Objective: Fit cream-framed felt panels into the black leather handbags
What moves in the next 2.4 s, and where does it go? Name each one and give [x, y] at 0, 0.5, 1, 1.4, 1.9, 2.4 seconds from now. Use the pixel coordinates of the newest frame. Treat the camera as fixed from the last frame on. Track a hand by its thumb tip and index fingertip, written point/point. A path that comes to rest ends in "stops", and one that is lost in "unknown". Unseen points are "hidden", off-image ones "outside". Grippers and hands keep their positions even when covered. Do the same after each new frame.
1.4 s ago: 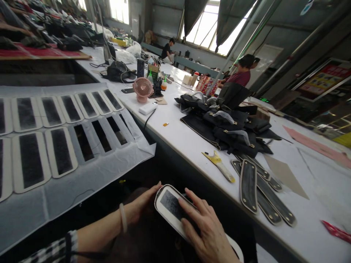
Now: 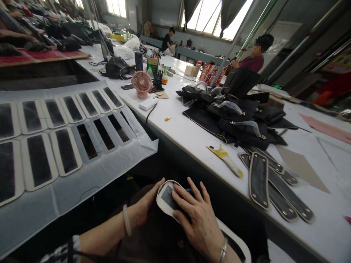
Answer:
cream-framed felt panel: [195, 219] [200, 225] [208, 233] [201, 225] [198, 221] [194, 219]
black leather handbag: [178, 241] [180, 242] [207, 256] [198, 252] [200, 239] [196, 236]
left hand: [163, 180]/[173, 191] [164, 182]/[174, 195] [181, 213]/[187, 195] [175, 210]/[197, 217] outside outside
right hand: [176, 210]/[169, 193] [178, 216]/[167, 194] [182, 212]/[180, 198] [264, 227]/[250, 224] [240, 235]/[221, 225] [229, 235]/[224, 230]

